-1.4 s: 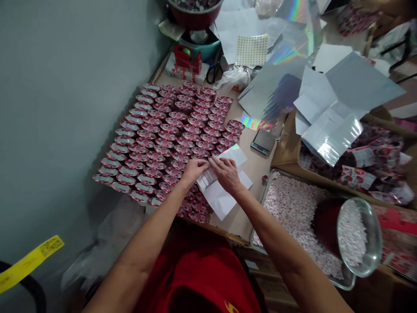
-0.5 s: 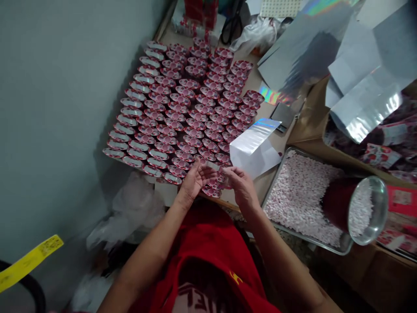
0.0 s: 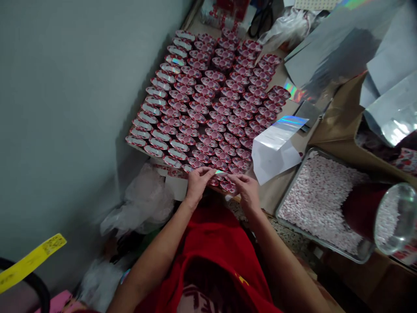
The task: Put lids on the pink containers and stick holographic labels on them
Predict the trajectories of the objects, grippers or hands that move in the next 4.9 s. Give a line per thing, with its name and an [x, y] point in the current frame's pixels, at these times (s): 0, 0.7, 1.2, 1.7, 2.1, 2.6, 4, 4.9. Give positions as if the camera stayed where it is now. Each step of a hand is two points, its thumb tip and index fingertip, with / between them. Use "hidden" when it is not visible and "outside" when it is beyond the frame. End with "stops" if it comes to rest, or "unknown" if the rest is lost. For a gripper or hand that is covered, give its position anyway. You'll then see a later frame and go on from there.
folded white label backing sheet: [276, 148] [276, 148] [276, 148] [276, 148] [276, 148] [276, 148] [271, 154] [265, 169]
small holographic label: [220, 173] [196, 164] [196, 165] [194, 164] hidden hidden hidden hidden
small holographic label: [229, 196] hidden hidden [201, 179] [200, 161] [200, 157] hidden hidden
left hand: [216, 169]/[214, 171] [191, 160]/[190, 162] [190, 159]/[184, 155] [199, 180]/[195, 181] [195, 157]/[192, 160] [195, 152]/[193, 154] [274, 136]/[269, 138] [274, 149]/[266, 152]
right hand: [228, 173]/[228, 178] [202, 166]/[204, 170] [201, 164]/[211, 169] [201, 158]/[211, 167] [204, 161]/[213, 163] [207, 158]/[212, 160] [285, 131]/[277, 121] [280, 155]/[269, 149]

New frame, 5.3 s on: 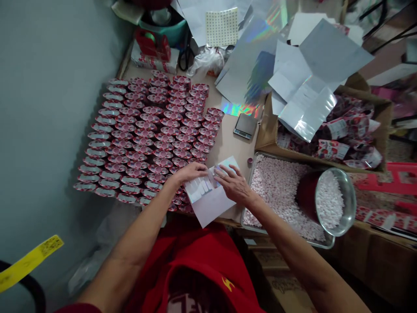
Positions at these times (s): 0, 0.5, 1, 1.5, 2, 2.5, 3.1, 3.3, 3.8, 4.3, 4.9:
folded white label backing sheet: [211, 193] [214, 194] [219, 183] [214, 183] [214, 183] [214, 183] [214, 183] [214, 183] [214, 182] [201, 187] [198, 202]
small holographic label: hidden hidden [234, 190] [200, 179] [168, 183] [155, 180] [157, 179] [155, 179] hidden hidden hidden
left hand: [211, 176]/[206, 178] [212, 176]/[207, 177] [213, 168]/[213, 169] [201, 179]/[197, 174] [159, 184]/[160, 187] [148, 177]/[147, 180] [150, 177]/[149, 179] [149, 176]/[142, 173] [200, 159]/[199, 160] [201, 173]/[199, 176] [185, 177]/[185, 179]
right hand: [224, 183]/[214, 179] [222, 181]/[216, 178] [231, 194]/[230, 185] [216, 184]/[217, 175] [172, 184]/[179, 186] [160, 180]/[162, 184] [162, 179]/[167, 182] [163, 179]/[170, 180] [219, 163]/[222, 168] [210, 172]/[207, 167] [193, 173]/[185, 162]

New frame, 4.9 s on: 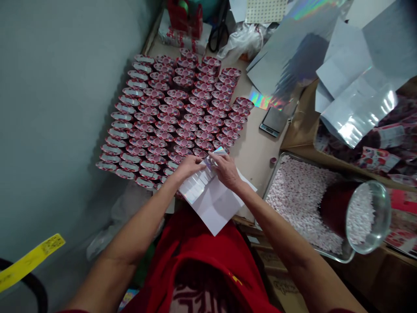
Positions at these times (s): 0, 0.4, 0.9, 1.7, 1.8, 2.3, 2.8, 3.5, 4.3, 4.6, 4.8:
folded white label backing sheet: [215, 195] [204, 195] [209, 196] [223, 171] stops
small holographic label: hidden hidden hidden [152, 168] [152, 171] [151, 160] [154, 159] [139, 159] hidden hidden hidden
small holographic label: hidden hidden hidden [160, 181] [159, 183] [157, 173] [160, 173] [143, 168] [135, 151] stops
left hand: [206, 168]/[205, 170] [200, 165]/[197, 169] [205, 166]/[203, 170] [140, 165]/[152, 168] [145, 168]/[150, 168] [145, 159]/[144, 154] [148, 158]/[147, 151] [131, 167]/[143, 172] [130, 148]/[130, 150] [131, 148]/[131, 150] [132, 147]/[121, 146]
right hand: [214, 165]/[207, 153] [208, 167]/[198, 160] [213, 165]/[214, 167] [153, 169]/[162, 170] [152, 170]/[161, 172] [155, 159]/[161, 163] [161, 159]/[164, 162] [138, 149]/[156, 154] [139, 150]/[144, 150] [141, 151]/[143, 151] [143, 150]/[151, 145]

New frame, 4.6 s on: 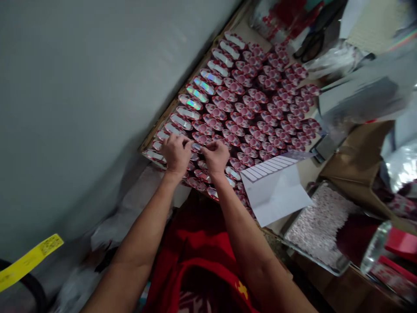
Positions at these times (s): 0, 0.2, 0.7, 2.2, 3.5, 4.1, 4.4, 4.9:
folded white label backing sheet: [274, 187] [274, 187] [268, 187] [212, 155] [230, 148] stops
small holographic label: hidden hidden hidden [289, 212] [262, 198] [254, 186] [250, 182] [248, 181]
left hand: [191, 142]/[188, 145] [191, 141]/[181, 137] [262, 154]/[258, 153] [238, 124]/[233, 122] [254, 182]/[246, 190] [250, 181]/[249, 181] [247, 177]/[246, 177] [244, 175]/[240, 170]
right hand: [202, 148]/[206, 149] [201, 147]/[210, 144] [293, 161]/[301, 169] [299, 217]/[292, 217] [280, 207]/[272, 207] [264, 190]/[258, 191] [258, 186]/[252, 186] [254, 183]/[259, 187]

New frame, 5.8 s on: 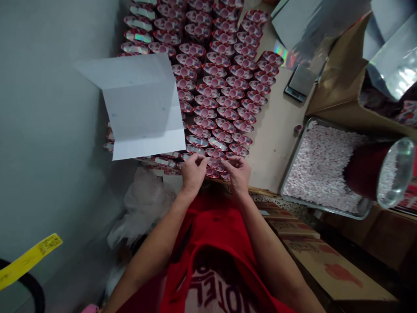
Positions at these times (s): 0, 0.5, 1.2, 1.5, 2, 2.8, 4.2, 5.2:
folded white label backing sheet: [141, 105] [141, 105] [137, 111] [157, 139] [163, 153] [146, 106] stops
left hand: [209, 158]/[207, 162] [208, 150]/[208, 153] [118, 58]/[120, 59] [160, 130]/[158, 122] [180, 118]/[180, 118] [205, 143]/[201, 148] [213, 164]/[208, 162] [209, 160]/[209, 160]
right hand: [223, 158]/[229, 158] [222, 154]/[230, 155] [202, 120]/[206, 133] [179, 119]/[185, 115] [192, 118]/[188, 113] [228, 167]/[233, 170] [224, 173]/[225, 177] [223, 166]/[222, 170]

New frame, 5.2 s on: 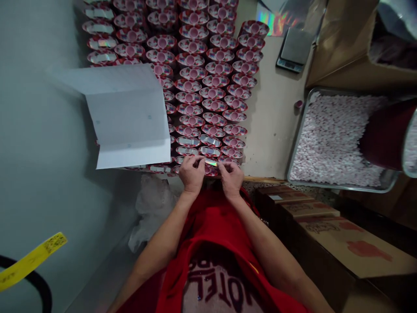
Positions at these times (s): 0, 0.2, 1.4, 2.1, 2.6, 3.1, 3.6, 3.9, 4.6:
folded white label backing sheet: [127, 115] [127, 115] [178, 91] [253, 14] hidden hidden hidden hidden hidden
full holographic label sheet: outside outside outside outside outside outside [243, 66] [242, 106] [285, 125]
left hand: [203, 158]/[204, 158] [203, 159]/[203, 159] [179, 101]/[187, 109] outside outside unknown
right hand: [219, 161]/[220, 165] [218, 162]/[219, 168] [235, 95]/[220, 107] outside/[303, 13] [270, 64]/[268, 61] [280, 52]/[268, 64] outside [276, 44]/[266, 39] [339, 84]/[316, 98]

